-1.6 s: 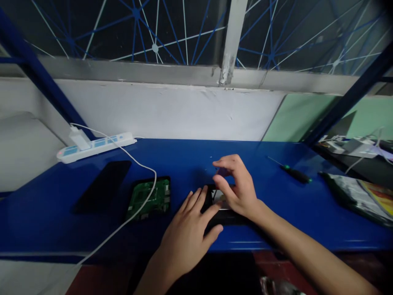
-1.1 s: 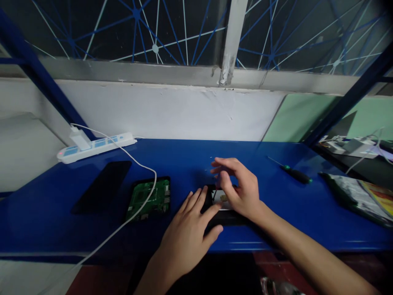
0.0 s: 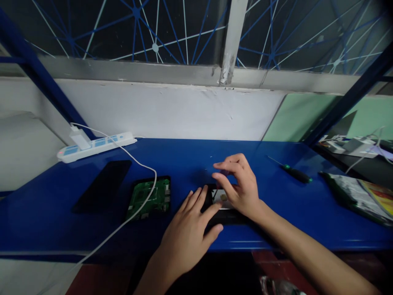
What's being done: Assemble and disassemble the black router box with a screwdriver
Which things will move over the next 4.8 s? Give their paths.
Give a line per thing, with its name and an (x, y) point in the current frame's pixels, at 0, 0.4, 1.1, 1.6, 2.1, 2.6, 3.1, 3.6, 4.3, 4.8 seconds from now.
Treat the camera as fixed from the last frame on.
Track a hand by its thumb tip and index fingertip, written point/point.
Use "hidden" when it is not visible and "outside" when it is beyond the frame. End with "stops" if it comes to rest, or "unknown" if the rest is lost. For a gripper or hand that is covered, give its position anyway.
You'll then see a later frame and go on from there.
small screwdriver with clear purple and red handle: (220, 175) (220, 176) (222, 177) (220, 177) (225, 177) (237, 156) (238, 154) (253, 155) (239, 160) (242, 164)
left hand: (218, 225)/(222, 203) (218, 225)/(223, 203) (218, 225)/(223, 203) (218, 225)/(223, 203) (219, 225)/(223, 202) (222, 221)/(220, 197) (232, 184)/(224, 169) (225, 191)/(222, 175) (221, 220)/(217, 188) (220, 222)/(218, 187)
right hand: (216, 176)/(214, 167) (224, 173)/(215, 163) (217, 174)/(216, 169) (221, 173)/(216, 164) (232, 167)/(226, 158) (244, 148)/(241, 142) (249, 145)/(245, 141) (258, 141)/(258, 133) (234, 160)/(237, 156) (228, 220)/(224, 191)

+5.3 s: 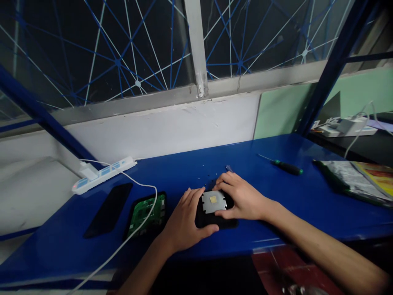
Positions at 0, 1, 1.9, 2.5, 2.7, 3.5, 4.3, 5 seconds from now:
silver metal plate with yellow pad: (214, 202) (210, 203) (209, 201) (213, 198) stops
left hand: (215, 227)/(206, 190) (207, 215)/(205, 196) (204, 211)/(202, 192) (214, 207)/(214, 188) (216, 205)/(212, 185) (211, 206)/(207, 188) (207, 203)/(204, 186) (207, 205)/(206, 186)
right hand: (216, 216)/(213, 194) (213, 220)/(209, 193) (216, 216)/(212, 189) (218, 226)/(212, 185) (218, 226)/(210, 180) (215, 208)/(210, 184) (216, 205)/(211, 183) (216, 214)/(214, 186)

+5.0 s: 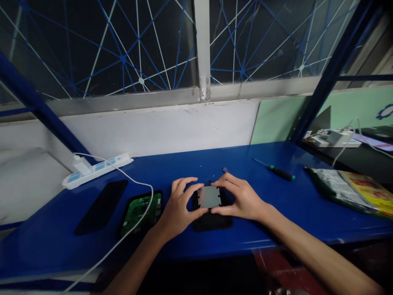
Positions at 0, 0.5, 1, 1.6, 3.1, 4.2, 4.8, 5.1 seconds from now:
small screwdriver with clear purple and red handle: (225, 170) (225, 170) (225, 170) (225, 170) (228, 175) (233, 172) (236, 167) (229, 165)
silver metal plate with yellow pad: (209, 197) (210, 196) (214, 196) (206, 196) (212, 205) stops
left hand: (203, 205)/(204, 186) (216, 207)/(212, 187) (222, 209)/(215, 185) (205, 206)/(203, 187) (210, 215)/(211, 198) stops
right hand: (213, 214)/(212, 186) (216, 221)/(210, 178) (211, 213)/(209, 187) (212, 210)/(210, 185) (224, 177)/(224, 173) (232, 175)/(230, 171) (240, 162)/(245, 148) (234, 163)/(237, 157)

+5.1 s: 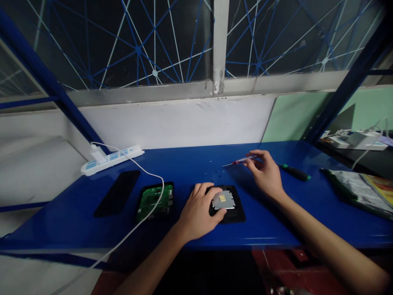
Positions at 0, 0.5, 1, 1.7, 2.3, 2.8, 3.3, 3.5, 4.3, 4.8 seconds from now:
small screwdriver with clear purple and red handle: (241, 161) (235, 165) (234, 166) (243, 168) (241, 174) (242, 174) (242, 174) (243, 173) (230, 171) (235, 174)
left hand: (222, 210)/(224, 193) (223, 210)/(225, 194) (228, 213)/(227, 195) (225, 211)/(227, 196) (236, 224)/(232, 195) (235, 221)/(233, 195) (232, 216)/(232, 195) (233, 216)/(232, 195) (235, 228)/(227, 191) (235, 228)/(226, 190)
right hand: (247, 160)/(250, 154) (239, 164)/(242, 158) (238, 165)/(241, 159) (250, 157)/(250, 150) (247, 162)/(246, 154) (247, 162)/(246, 155) (247, 162)/(246, 153) (247, 163)/(245, 153) (231, 172)/(224, 157) (231, 171)/(230, 159)

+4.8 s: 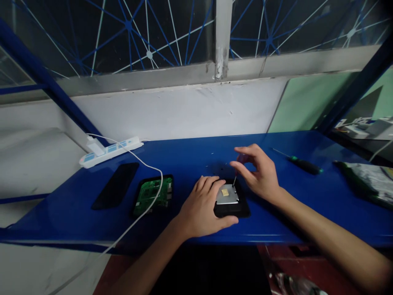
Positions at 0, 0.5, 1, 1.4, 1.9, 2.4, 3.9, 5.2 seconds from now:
right hand: (233, 164)/(233, 151) (238, 161)/(236, 142) (244, 159)/(234, 141) (234, 162)/(233, 146) (237, 161)/(233, 145) (245, 158)/(234, 141) (236, 161)/(235, 146) (241, 159)/(236, 144)

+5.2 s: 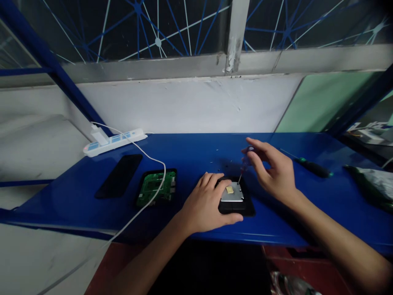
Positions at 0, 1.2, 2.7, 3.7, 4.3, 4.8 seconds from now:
left hand: (242, 221)/(235, 185) (240, 220)/(234, 184) (235, 208)/(231, 187) (240, 217)/(238, 190) (241, 212)/(238, 191) (241, 211)/(238, 191)
right hand: (250, 156)/(246, 140) (250, 155)/(248, 143) (254, 148)/(255, 141) (249, 150)/(248, 144) stops

